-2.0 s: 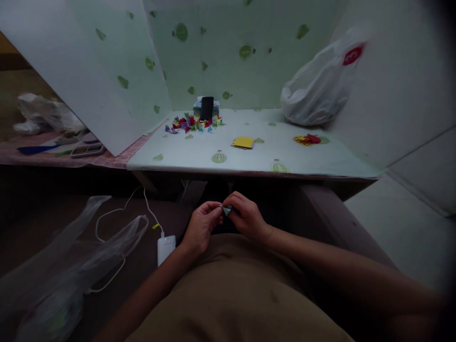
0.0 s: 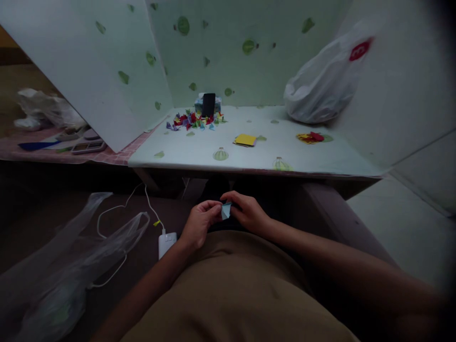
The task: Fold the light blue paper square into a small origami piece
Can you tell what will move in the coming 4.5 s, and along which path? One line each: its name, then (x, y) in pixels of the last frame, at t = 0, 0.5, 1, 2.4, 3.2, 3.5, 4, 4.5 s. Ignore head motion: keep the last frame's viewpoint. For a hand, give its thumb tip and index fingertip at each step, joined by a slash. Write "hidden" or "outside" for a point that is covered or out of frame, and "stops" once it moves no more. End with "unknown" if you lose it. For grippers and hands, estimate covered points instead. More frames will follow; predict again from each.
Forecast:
left hand: (224, 205)/(222, 206) (224, 207)/(221, 211) (220, 206)/(219, 208) (220, 215)/(216, 218) (216, 210)/(214, 200) (217, 212)/(214, 201) (217, 211)/(216, 207) (217, 211)/(217, 209)
right hand: (230, 207)/(221, 203) (229, 209)/(220, 204) (228, 206)/(221, 200) (228, 206)/(226, 206) (225, 209)/(225, 211) (225, 206)/(223, 212) (224, 206)/(224, 211) (225, 209)/(225, 206)

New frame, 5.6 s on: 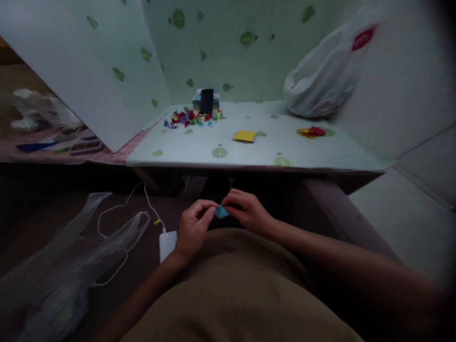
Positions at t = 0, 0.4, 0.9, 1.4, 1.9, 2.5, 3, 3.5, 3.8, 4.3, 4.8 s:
right hand: (224, 207)/(223, 212) (224, 209)/(223, 213) (221, 212)/(222, 214) stops

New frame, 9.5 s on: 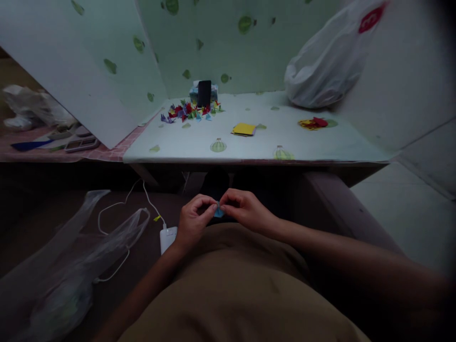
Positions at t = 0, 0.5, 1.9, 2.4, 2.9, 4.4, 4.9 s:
light blue origami paper: (219, 212) (219, 213) (220, 214) (221, 216) (216, 210) (216, 205) (216, 203)
left hand: (216, 205)/(217, 207) (217, 205)/(217, 208) (219, 205)/(220, 207) (219, 205)/(219, 209) (215, 202)/(214, 205) (211, 198)/(211, 202) (210, 198)/(211, 201)
right hand: (222, 208)/(220, 211) (222, 208)/(222, 209) (222, 210)/(224, 211) (224, 210)/(224, 210) (220, 209)/(221, 210) (215, 204)/(219, 208) (211, 210)/(222, 210)

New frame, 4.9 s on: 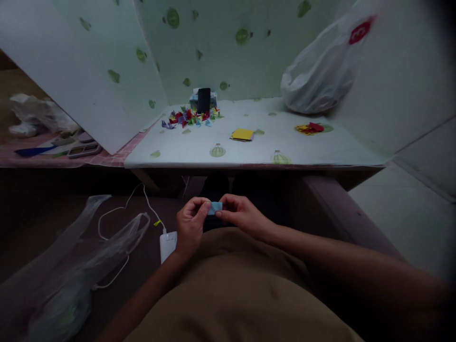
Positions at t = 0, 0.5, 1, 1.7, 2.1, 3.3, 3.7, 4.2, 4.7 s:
light blue origami paper: (215, 207) (214, 208) (217, 210) (221, 221) (223, 223) (214, 207) (215, 209) (221, 214) (222, 204)
left hand: (209, 202)/(210, 205) (208, 205)/(209, 208) (208, 209)/(210, 211) (211, 218)/(215, 222) (213, 218)/(216, 220) (210, 204)/(210, 211) (212, 204)/(211, 211) (218, 207)/(218, 212) (221, 209)/(216, 206)
right hand: (210, 214)/(221, 214) (216, 212)/(222, 215) (218, 211)/(221, 218) (218, 203)/(219, 220) (218, 219)/(219, 218) (216, 210)/(220, 212) (217, 206)/(222, 213) (218, 212)/(224, 215) (220, 202)/(227, 206)

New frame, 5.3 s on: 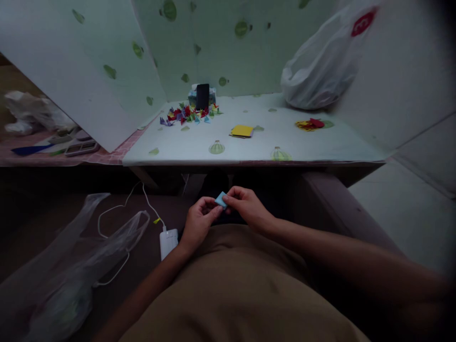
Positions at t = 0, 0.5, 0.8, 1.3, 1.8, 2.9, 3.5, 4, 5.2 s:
light blue origami paper: (222, 200) (220, 202) (221, 202) (224, 201) (224, 201) (222, 209) (223, 210) (223, 212) (226, 214)
left hand: (224, 208)/(219, 205) (226, 208)/(223, 210) (225, 209)/(220, 211) (220, 207)/(216, 205) (219, 206)/(218, 205) (216, 210)/(217, 213) stops
right hand: (220, 197)/(227, 202) (221, 199)/(227, 205) (218, 204)/(223, 205) (220, 198)/(227, 200) (222, 197)/(230, 201) (223, 208)/(219, 209) (224, 210)/(219, 212) (224, 211)/(223, 213) (224, 208)/(224, 210)

